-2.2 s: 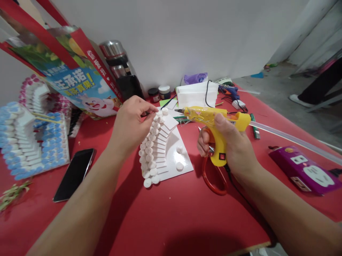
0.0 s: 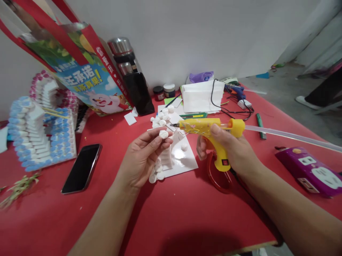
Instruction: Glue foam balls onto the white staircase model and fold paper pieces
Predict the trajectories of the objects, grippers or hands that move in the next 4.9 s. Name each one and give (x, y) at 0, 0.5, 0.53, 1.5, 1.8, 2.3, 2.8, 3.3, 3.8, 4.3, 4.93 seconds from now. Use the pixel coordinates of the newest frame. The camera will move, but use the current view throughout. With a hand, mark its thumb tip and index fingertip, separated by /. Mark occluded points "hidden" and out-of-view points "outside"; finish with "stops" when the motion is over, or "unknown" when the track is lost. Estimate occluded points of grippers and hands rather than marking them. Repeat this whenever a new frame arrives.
yellow hot glue gun: (215, 133) (215, 129) (215, 129) (217, 126) (223, 122) (227, 119) (218, 125) (211, 135) (207, 139) stops
white foam disc: (164, 134) (166, 140) (166, 140) (181, 156) (184, 160) stops
white foam disc: (184, 147) (184, 147) (184, 147) (184, 147) (182, 146) (178, 144) (173, 142) (159, 135) (163, 137) (163, 138) (161, 135)
left hand: (166, 137)/(165, 130) (169, 144)/(167, 134) (169, 144)/(167, 133) (183, 161)/(186, 163) (176, 148)/(184, 149) (181, 148)/(186, 149) (174, 146)/(175, 140) (161, 138)/(159, 131) (166, 140)/(163, 133) stops
right hand: (210, 125)/(204, 148) (216, 120)/(205, 143) (215, 121)/(205, 143) (214, 118)/(207, 135) (222, 112)/(212, 133) (226, 109)/(217, 126) (219, 116)/(205, 136) (208, 128)/(201, 149) (202, 135)/(202, 160) (201, 133)/(201, 159) (199, 136)/(203, 162)

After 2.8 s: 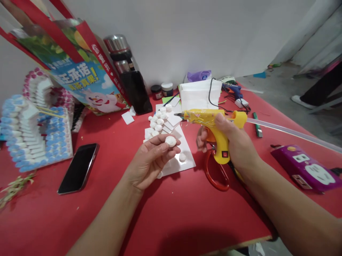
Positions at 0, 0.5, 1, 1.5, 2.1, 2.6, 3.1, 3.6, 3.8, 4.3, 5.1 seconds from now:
yellow hot glue gun: (215, 124) (208, 134) (204, 138) (204, 137) (203, 138) (204, 137) (216, 123) (230, 114) stops
white foam disc: (170, 141) (157, 133) (161, 136) (161, 136) (159, 134) (160, 135) (157, 128) (169, 105) (171, 105) (171, 110) (170, 110)
left hand: (172, 145)/(172, 139) (159, 136)/(157, 130) (163, 139)/(161, 132) (163, 139)/(161, 132) (161, 138)/(159, 130) (162, 139)/(160, 132) (160, 134)/(156, 125) (168, 108)/(171, 104) (171, 107)/(176, 106) (174, 113)/(177, 116) (175, 111)/(177, 115)
right hand: (216, 115)/(203, 135) (205, 127)/(198, 148) (199, 134)/(199, 159) (199, 131)/(198, 157) (196, 134)/(200, 160) (197, 133)/(201, 158) (216, 112)/(208, 139) (233, 102)/(216, 119) (233, 101)/(221, 124) (231, 101)/(217, 123) (232, 101)/(217, 120)

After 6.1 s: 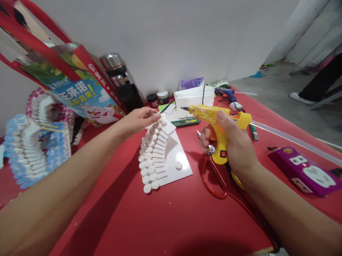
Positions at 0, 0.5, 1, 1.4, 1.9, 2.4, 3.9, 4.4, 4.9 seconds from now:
yellow hot glue gun: (218, 122) (219, 122) (219, 121) (219, 121) (219, 121) (219, 121) (259, 132) (253, 138) (253, 138)
left hand: (163, 115)/(160, 115) (167, 119)/(165, 118) (169, 118)/(167, 120) (165, 110)/(164, 120) (158, 109)/(160, 114) (151, 180)/(131, 153) (168, 175)/(149, 149) (167, 180)/(143, 152) (165, 179)/(143, 152)
right hand: (217, 110)/(210, 132) (218, 110)/(209, 132) (219, 110)/(209, 129) (219, 110)/(209, 130) (219, 110)/(209, 132) (220, 103)/(208, 126) (245, 139)/(245, 142) (244, 146)/(255, 152) (258, 169)/(258, 156)

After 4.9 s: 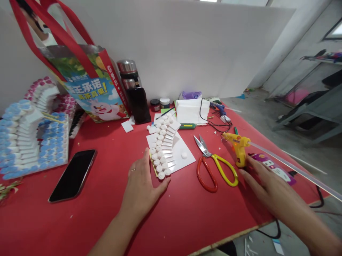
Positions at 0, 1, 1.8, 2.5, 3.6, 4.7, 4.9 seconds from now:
yellow hot glue gun: (238, 144) hidden (228, 131) (205, 149) (203, 154) stops
white foam disc: (184, 155) (184, 155) (171, 141) (163, 148) (167, 152) stops
left hand: (165, 174)/(149, 148) (166, 166)/(168, 156) (171, 145)/(171, 139) (164, 152)/(161, 145) (169, 155)/(165, 150) stops

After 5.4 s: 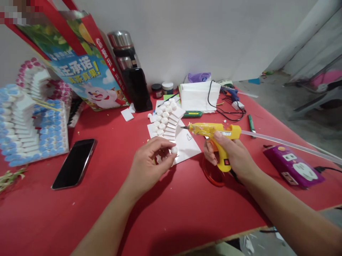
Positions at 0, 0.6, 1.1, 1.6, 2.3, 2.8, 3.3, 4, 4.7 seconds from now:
yellow hot glue gun: (217, 135) (219, 135) (221, 134) (221, 134) (220, 134) (221, 133) (221, 132) (222, 131) (255, 126)
white foam disc: (174, 150) (181, 160) (180, 158) (177, 157) (177, 154) (177, 158) hidden hidden (176, 160)
left hand: (176, 153)/(176, 148) (182, 161)/(180, 163) (180, 158)/(173, 163) (181, 162)/(179, 155) (169, 159)/(178, 162) (174, 161)/(177, 159) (174, 164)/(179, 162) (175, 166)/(184, 157) (162, 146)/(164, 136)
right hand: (213, 132)/(212, 152) (215, 131)/(212, 151) (216, 131)/(213, 151) (216, 130)/(214, 149) (215, 129)/(212, 149) (214, 128)/(214, 148) (215, 127)/(213, 147) (219, 125)/(212, 145) (243, 125)/(241, 134)

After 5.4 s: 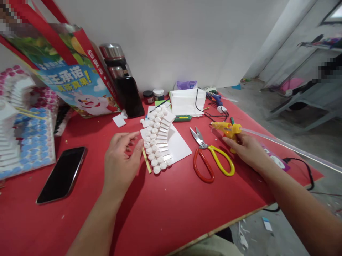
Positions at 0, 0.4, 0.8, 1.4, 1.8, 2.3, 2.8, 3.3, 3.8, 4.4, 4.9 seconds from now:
white staircase model: (162, 139) (162, 139) (161, 139) (140, 159) (125, 144) (122, 140) stops
small yellow stick: (147, 161) (147, 161) (145, 160) (89, 163) (103, 168) (138, 162) (164, 138) (166, 137) (165, 139) (165, 141) (161, 137)
red and yellow scissors: (208, 152) (208, 152) (208, 152) (208, 152) (208, 152) (208, 152) (203, 149) (191, 142) stops
white tissue paper: (188, 102) (188, 102) (188, 102) (188, 102) (188, 102) (188, 102) (188, 102) (188, 102) (177, 101) (178, 101) (191, 52)
left hand: (142, 141)/(140, 134) (131, 136)/(132, 138) (141, 151)/(140, 154) (91, 176)/(86, 177) (106, 180)/(99, 180) (140, 168)/(138, 167) (163, 149)/(159, 144) (175, 162)/(176, 148) (176, 164)/(175, 151) (173, 162)/(176, 154) (160, 161)/(167, 145)

